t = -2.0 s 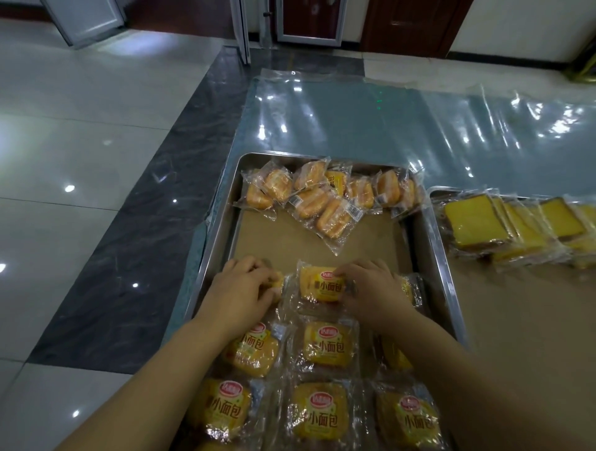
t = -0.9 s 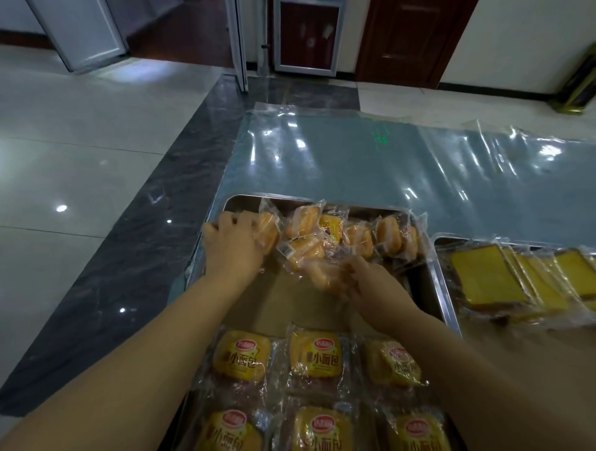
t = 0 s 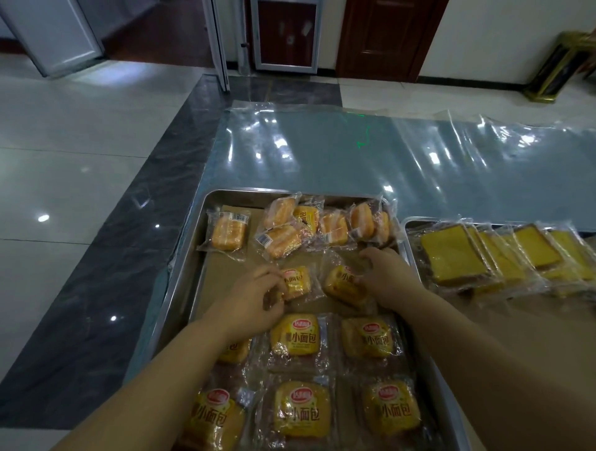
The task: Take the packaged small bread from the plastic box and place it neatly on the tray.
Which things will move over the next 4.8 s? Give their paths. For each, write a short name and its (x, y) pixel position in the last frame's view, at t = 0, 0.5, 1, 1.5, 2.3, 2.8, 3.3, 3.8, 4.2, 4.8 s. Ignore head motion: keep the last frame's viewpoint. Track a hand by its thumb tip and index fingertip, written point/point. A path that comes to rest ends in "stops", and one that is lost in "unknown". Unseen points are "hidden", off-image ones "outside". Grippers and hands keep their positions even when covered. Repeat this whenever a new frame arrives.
packaged small bread: (228, 232) (228, 232) (228, 232) (228, 232) (228, 232) (228, 232) (232, 229) (241, 223) (251, 225) (255, 227)
packaged small bread: (295, 283) (299, 279) (309, 282) (300, 285) stops
packaged small bread: (280, 211) (280, 211) (280, 211) (281, 209) (240, 270) (245, 289) (236, 290) stops
packaged small bread: (283, 239) (283, 239) (283, 239) (283, 239) (282, 238) (280, 239) (277, 234) (296, 225) stops
left hand: (283, 301)/(291, 290) (282, 293)/(299, 264) (321, 294)/(318, 274) (285, 229)/(273, 201) (218, 247)/(223, 232) (250, 289)/(249, 265) (229, 250)/(230, 224) (228, 227)/(235, 209) (226, 215)/(229, 215) (257, 235)/(253, 218)
right hand: (353, 276)/(357, 255) (344, 284)/(331, 264) (356, 294)/(341, 269) (321, 257)/(318, 238) (292, 240)/(297, 224) (282, 243)/(301, 221) (284, 241)/(300, 215) (301, 231)/(322, 197) (306, 234)/(323, 198) (306, 234)/(320, 205)

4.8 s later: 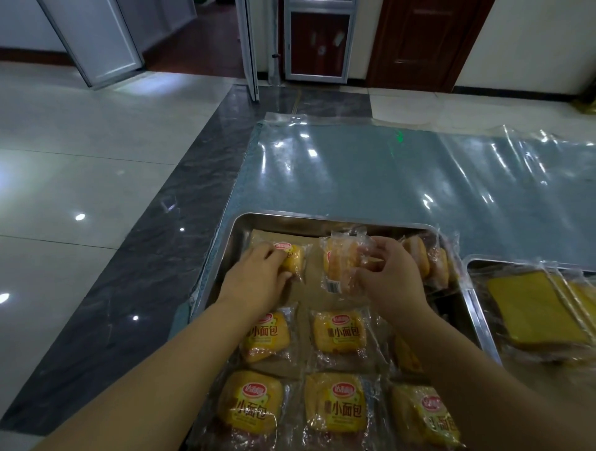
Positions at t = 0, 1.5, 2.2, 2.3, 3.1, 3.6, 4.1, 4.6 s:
packaged small bread: (288, 258) (280, 247) stops
packaged small bread: (266, 336) (261, 344) stops
packaged small bread: (342, 262) (312, 298) (273, 289) (273, 289) hidden hidden hidden (263, 289)
packaged small bread: (384, 268) (384, 268) (384, 268) (384, 268) (384, 268) (384, 268) (392, 277) (400, 285)
left hand: (290, 269)/(286, 248) (270, 337)/(267, 307) (261, 313)/(268, 294) (261, 315)/(267, 294) (301, 273)/(300, 241) (296, 275)/(294, 252) (323, 292)/(316, 268) (341, 340)/(344, 305)
right hand: (349, 272)/(365, 238) (318, 310)/(320, 278) (289, 308)/(281, 282) (289, 310)/(282, 279) (342, 287)/(328, 250) (320, 263)/(338, 242) (362, 268)/(361, 250) (395, 285)/(409, 264)

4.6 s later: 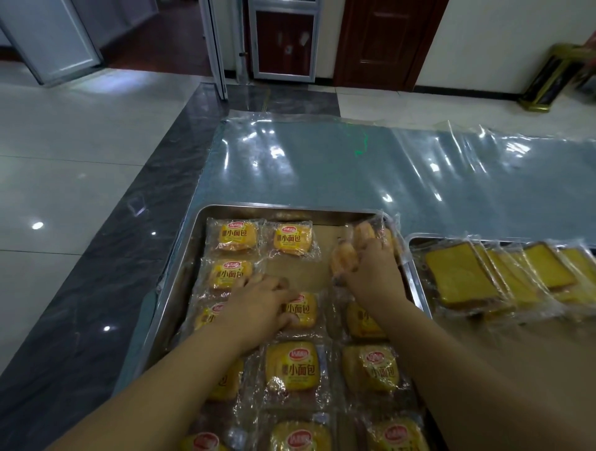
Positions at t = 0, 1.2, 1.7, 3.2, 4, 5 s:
packaged small bread: (345, 259) (304, 264) (293, 271) (308, 268) stops
packaged small bread: (366, 234) (366, 234) (366, 234) (363, 241) (357, 262) (357, 250)
packaged small bread: (386, 240) (386, 240) (386, 240) (385, 241) (398, 222) (410, 219)
left hand: (298, 313)/(301, 283) (285, 276)/(268, 257) (287, 315)/(287, 294) (369, 262)/(370, 222) (332, 247)/(344, 243) (351, 257)/(356, 232)
right hand: (344, 262)/(356, 243) (328, 266)/(336, 252) (315, 270)/(321, 272) (395, 245)/(394, 254) (421, 220)/(413, 219) (433, 222)/(426, 221)

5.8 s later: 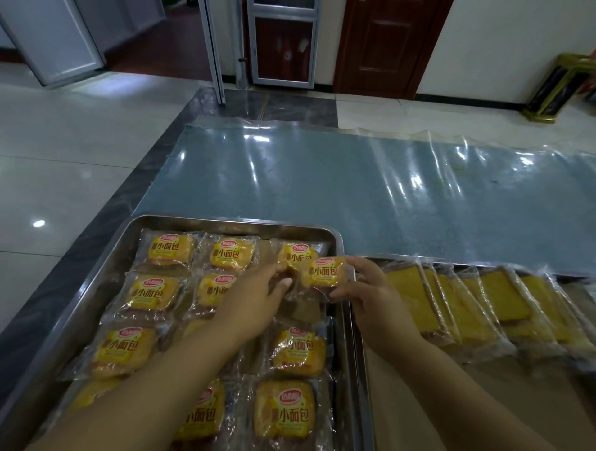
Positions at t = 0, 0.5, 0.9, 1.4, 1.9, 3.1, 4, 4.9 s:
packaged small bread: (324, 272) (297, 295) (288, 297) stops
left hand: (290, 277)/(292, 263) (282, 300)/(282, 274) (233, 313)/(236, 279) (224, 282)/(229, 259) (241, 279)/(240, 252) (220, 399)/(229, 347) outside outside
right hand: (340, 296)/(335, 272) (313, 300)/(299, 280) (290, 313)/(282, 286) (276, 271)/(280, 245) (273, 281)/(286, 246) (261, 401)/(273, 345) outside outside

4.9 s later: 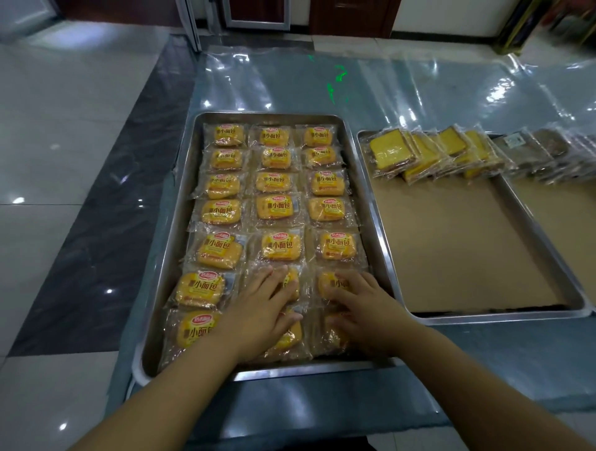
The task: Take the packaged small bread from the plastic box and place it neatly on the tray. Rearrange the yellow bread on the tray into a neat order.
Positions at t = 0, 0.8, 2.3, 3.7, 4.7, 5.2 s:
wrapped yellow bread slice: (391, 150) (391, 150) (391, 150) (391, 150) (410, 169) (440, 255)
wrapped yellow bread slice: hidden hidden hidden (419, 141) (456, 147) (501, 236)
left hand: (300, 310)/(297, 273) (236, 314)/(221, 271) (234, 199)/(236, 180) (403, 171)/(396, 165) (402, 187)/(408, 185) (424, 248)/(425, 242)
right hand: (327, 317)/(320, 283) (277, 280)/(270, 258) (262, 202)/(266, 175) (431, 153)/(432, 147) (481, 148)/(481, 150) (522, 211)/(517, 209)

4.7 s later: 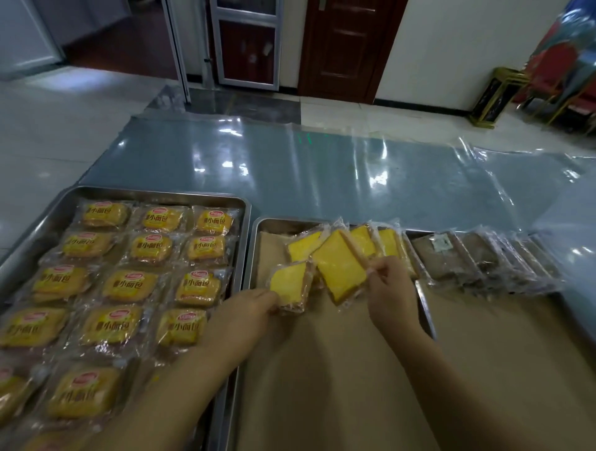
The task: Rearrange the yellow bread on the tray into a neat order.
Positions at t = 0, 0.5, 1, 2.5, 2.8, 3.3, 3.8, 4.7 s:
wrapped yellow bread slice: (289, 285) (310, 417) (316, 412) hidden hidden outside stops
wrapped yellow bread slice: (339, 266) (396, 391) (393, 415) hidden hidden outside stops
wrapped yellow bread slice: (305, 245) (305, 245) (305, 245) (310, 252) (303, 268) (308, 332) (295, 357) (307, 381)
wrapped yellow bread slice: hidden (339, 252) (339, 252) (339, 252) (335, 257) (388, 330) (381, 348) (389, 377)
left hand: (271, 311)/(280, 309) (281, 410)/(291, 394) (336, 431)/(322, 385) (320, 291)/(320, 253) (321, 300)/(316, 270) (325, 361)/(315, 333) (317, 380)/(304, 350) (329, 396)/(319, 361)
right hand: (374, 267)/(369, 273) (427, 354)/(419, 352) (383, 428)/(375, 384) (350, 262)/(356, 261) (357, 266)/(351, 258) (428, 305)/(414, 306) (419, 372)/(405, 367) (387, 366)/(385, 354)

